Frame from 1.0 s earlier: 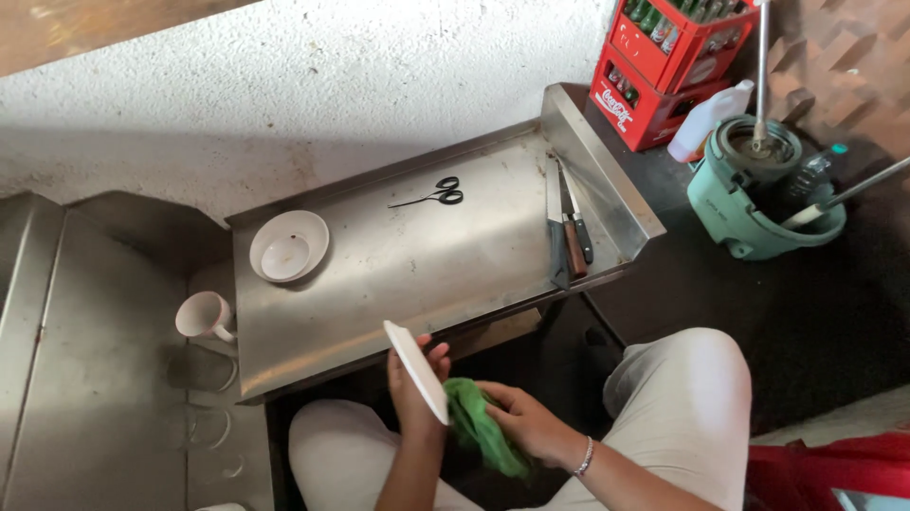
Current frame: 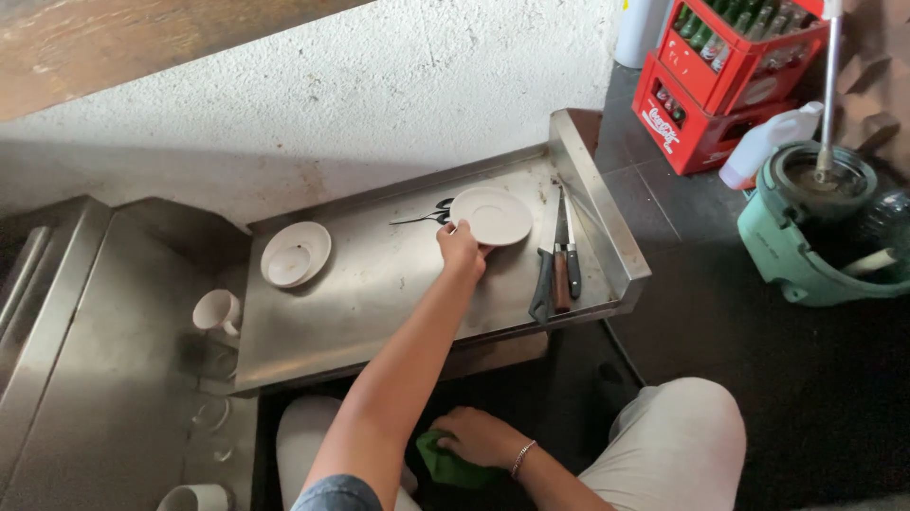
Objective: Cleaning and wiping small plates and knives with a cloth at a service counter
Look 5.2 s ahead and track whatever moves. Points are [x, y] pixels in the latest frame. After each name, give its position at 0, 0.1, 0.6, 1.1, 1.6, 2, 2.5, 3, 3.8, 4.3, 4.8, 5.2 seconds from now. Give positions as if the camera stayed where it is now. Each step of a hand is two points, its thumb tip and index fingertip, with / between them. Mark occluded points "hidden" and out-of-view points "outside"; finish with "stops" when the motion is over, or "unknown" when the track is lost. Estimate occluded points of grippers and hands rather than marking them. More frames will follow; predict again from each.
small white bowl: [289, 264] [289, 264] [289, 264] [294, 260] [287, 258] [390, 328] [423, 339] [420, 344] [416, 347] [423, 345] [429, 353] [420, 348]
green cloth: [449, 461] [453, 465] [447, 466] [450, 467] [460, 465] [470, 453] [445, 365] [416, 340] [410, 353] [412, 366] [434, 351] [427, 397]
left hand: [461, 221]/[452, 222] [462, 215]/[459, 217] [443, 239]/[447, 234] [316, 257]/[268, 259] [310, 267]/[264, 260] [369, 342]/[383, 313] [385, 328]/[409, 304] [390, 336]/[415, 308] [392, 338]/[417, 312] [395, 336]/[418, 313] [396, 337]/[425, 315] [383, 340]/[414, 323]
right hand: [446, 446]/[437, 436] [447, 446]/[438, 438] [443, 453]/[434, 445] [446, 451]/[439, 444] [454, 451]/[449, 444] [471, 438]/[462, 422] [441, 354]/[446, 335] [420, 345]/[414, 334] [417, 358]/[413, 356] [423, 373]/[418, 370] [435, 353]/[427, 335] [435, 385]/[423, 358]

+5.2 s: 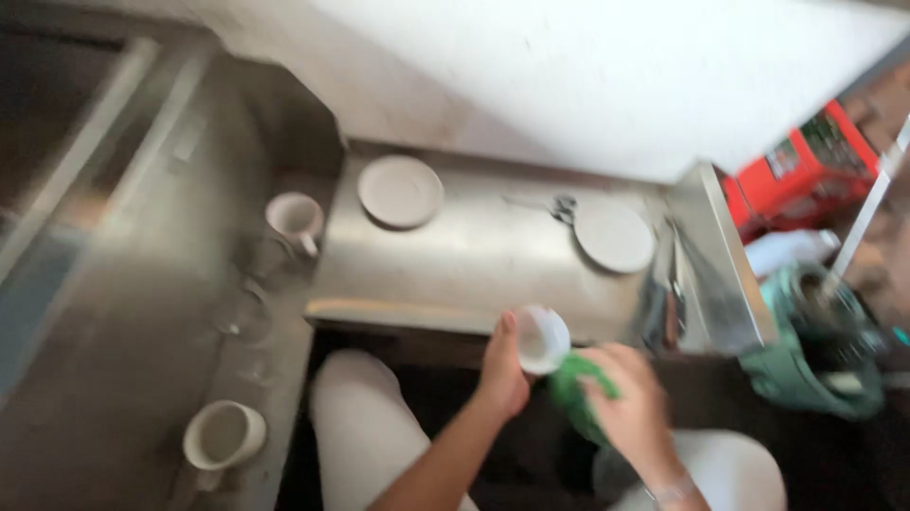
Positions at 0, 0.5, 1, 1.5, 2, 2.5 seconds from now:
small white bowl: [540, 339] [567, 385] [561, 380] [558, 383] [549, 367] [598, 297]
green cloth: [579, 393] [579, 345] [553, 342] [568, 338] [543, 418] [511, 417]
left hand: [506, 319]/[531, 312] [559, 349]/[559, 347] [554, 353]/[559, 337] [552, 352]/[558, 341] [538, 340]/[536, 341] [583, 279]/[574, 278]
right hand: [587, 383]/[586, 353] [595, 377]/[582, 346] [586, 367]/[559, 354] [577, 369]/[571, 343] [564, 381]/[547, 371] [518, 406]/[513, 411]

